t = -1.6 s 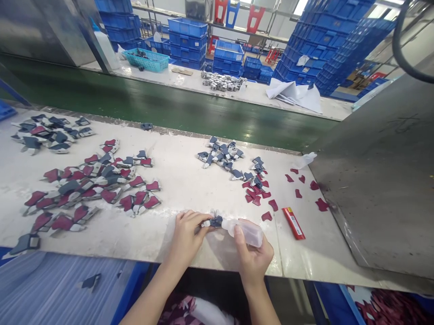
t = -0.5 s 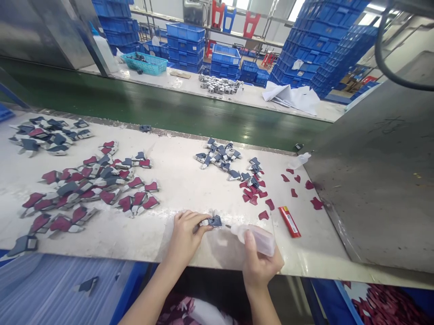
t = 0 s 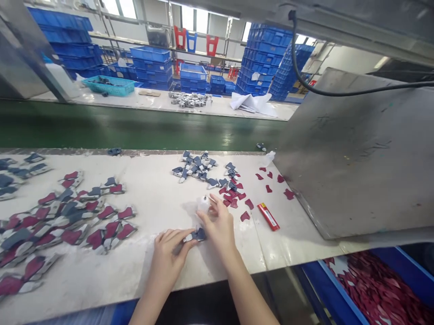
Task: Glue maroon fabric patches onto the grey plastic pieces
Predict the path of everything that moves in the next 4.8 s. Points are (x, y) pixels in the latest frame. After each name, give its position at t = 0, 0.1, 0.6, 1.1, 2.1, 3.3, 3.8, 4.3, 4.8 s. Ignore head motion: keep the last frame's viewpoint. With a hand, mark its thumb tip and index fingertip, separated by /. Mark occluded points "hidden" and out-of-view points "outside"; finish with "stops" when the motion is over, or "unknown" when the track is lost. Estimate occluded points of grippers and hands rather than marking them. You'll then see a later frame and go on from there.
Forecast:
grey plastic piece: (197, 236) (196, 235) (194, 233) (202, 234) (203, 241) (205, 246) (199, 248) (204, 275) (199, 274)
maroon fabric patch: (245, 216) (245, 216) (244, 215) (217, 236) (206, 246) (207, 251) (201, 246) (200, 266) (198, 268)
left hand: (195, 239)/(197, 233) (194, 239)/(196, 233) (191, 238)/(191, 230) (202, 240)/(199, 225) (202, 251)/(201, 237) (200, 258)/(203, 242) (191, 257)/(198, 240) (200, 269)/(212, 259) (194, 268)/(205, 259)
right hand: (200, 212)/(210, 194) (206, 215)/(214, 196) (246, 214)/(242, 215) (225, 236)/(217, 219) (214, 247)/(209, 243) (209, 250)/(204, 243) (198, 255)/(202, 238) (211, 265)/(196, 266) (199, 274)/(204, 273)

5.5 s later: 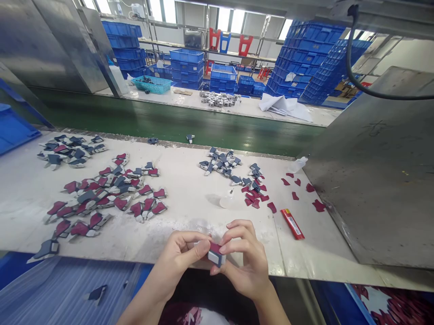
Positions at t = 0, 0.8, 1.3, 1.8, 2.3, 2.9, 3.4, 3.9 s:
translucent glue bottle: (227, 200) (227, 200) (227, 200) (224, 204) (249, 227) (248, 238) (248, 237) (254, 239)
grey plastic piece: (214, 255) (163, 211) hidden hidden hidden hidden hidden hidden
maroon fabric patch: (215, 248) (167, 211) hidden hidden hidden hidden hidden hidden
grey plastic piece: (190, 138) (190, 138) (190, 138) (184, 120) (212, 218) (216, 228) stops
left hand: (213, 241)/(219, 252) (168, 213)/(169, 205) (159, 138)/(156, 136) (183, 131)/(181, 130) (211, 212)/(208, 213) (213, 231)/(214, 227) stops
right hand: (213, 256)/(221, 254) (207, 239)/(199, 240) (221, 224)/(217, 214) (216, 224)/(215, 204) (233, 227)/(245, 222) (237, 234)/(238, 229) (240, 231)/(239, 227) (245, 233)/(244, 231)

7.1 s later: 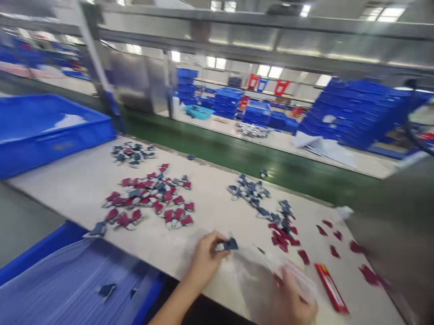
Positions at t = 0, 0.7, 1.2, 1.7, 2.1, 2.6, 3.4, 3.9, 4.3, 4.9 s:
translucent glue bottle: (297, 282) (277, 272) (266, 246) (265, 250) stops
grey plastic piece: (229, 245) (231, 247) (233, 256) (233, 256) (233, 256) (235, 255) (244, 264) (244, 263) (246, 272) (252, 278)
maroon fabric patch: (283, 246) (283, 246) (283, 246) (283, 246) (286, 243) (290, 274) (240, 268) (242, 268) (247, 279) (252, 288)
grey plastic piece: (264, 173) (264, 173) (264, 173) (250, 160) (248, 175) stops
left hand: (230, 249)/(231, 243) (228, 251)/(231, 245) (237, 188)/(240, 182) (249, 164)/(247, 160) (255, 189)/(258, 185) (237, 260)/(238, 255) (244, 273)/(244, 260) (245, 270)/(244, 261) (251, 279)/(244, 256) (257, 286)/(249, 258)
right hand: (286, 270)/(284, 262) (268, 260)/(268, 259) (257, 250)/(264, 238) (300, 255)/(298, 243) (293, 245)/(289, 241) (301, 273)/(289, 266) (256, 271)/(251, 263) (253, 273)/(249, 267) (259, 281)/(254, 262) (264, 289)/(262, 266)

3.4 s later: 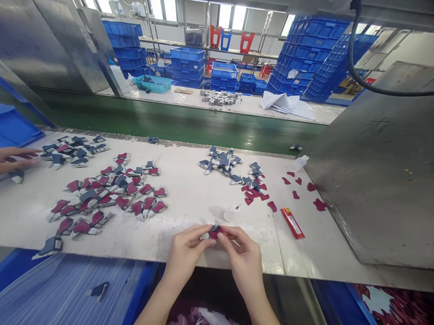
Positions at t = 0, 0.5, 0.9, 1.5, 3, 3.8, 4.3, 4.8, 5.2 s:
grey plastic piece: (214, 231) (214, 231) (215, 238) (218, 242) (219, 237) (226, 247) (225, 249) (226, 248) (225, 253)
maroon fabric patch: (213, 235) (214, 234) (219, 242) (221, 248) (224, 239) (226, 242) (224, 244) (227, 243) (226, 247)
left hand: (213, 239)/(214, 228) (213, 237)/(213, 229) (216, 243)/(212, 225) (218, 248)/(213, 226) (221, 239)/(211, 223) (224, 249)/(223, 242) (218, 248)/(224, 247) (215, 249)/(223, 246) (211, 249)/(221, 252)
right hand: (221, 234)/(218, 229) (220, 237)/(216, 233) (223, 242)/(218, 228) (226, 248)/(222, 230) (227, 241)/(224, 224) (229, 247)/(229, 242) (227, 250)/(226, 244) (224, 250)/(232, 245) (226, 252)/(229, 250)

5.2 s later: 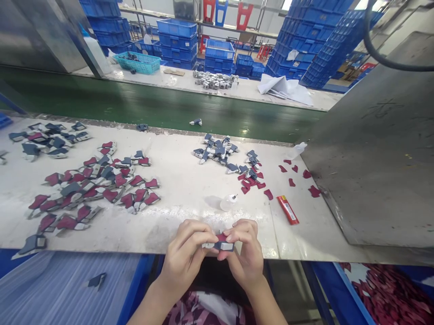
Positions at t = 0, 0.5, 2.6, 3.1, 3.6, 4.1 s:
translucent glue bottle: (229, 203) (229, 203) (229, 203) (229, 203) (258, 222) (252, 228)
grey plastic piece: (221, 245) (219, 248) (189, 205) stops
maroon fabric patch: (222, 238) (221, 250) (191, 204) stops
grey plastic piece: (196, 122) (196, 122) (179, 141) (209, 224) (213, 220) (221, 216)
left hand: (206, 241)/(217, 243) (202, 252)/(214, 259) (180, 138)/(185, 149) (207, 226)/(210, 220) (207, 222)/(213, 215) (214, 220)/(219, 214)
right hand: (222, 243)/(226, 241) (226, 249)/(220, 259) unknown

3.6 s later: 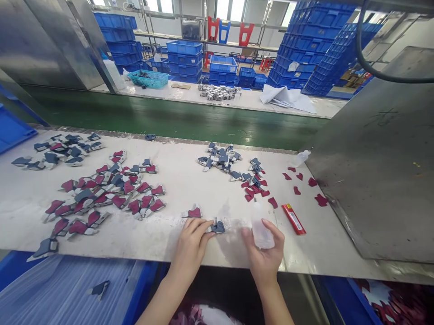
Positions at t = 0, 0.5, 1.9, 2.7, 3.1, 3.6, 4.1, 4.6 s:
translucent glue bottle: (262, 231) (256, 237) (253, 239) (249, 236) (255, 240) (277, 234) (278, 212) (278, 210)
grey plastic piece: (216, 227) (224, 224) (222, 224) (221, 224) (222, 223) (223, 223) (222, 220) (214, 219)
right hand: (246, 230)/(260, 219) (250, 232)/(254, 227) (252, 236)/(253, 232) (247, 233)/(247, 229) (254, 234)/(252, 233) (276, 229)/(276, 230) (272, 215)/(299, 208) (249, 188)/(251, 187)

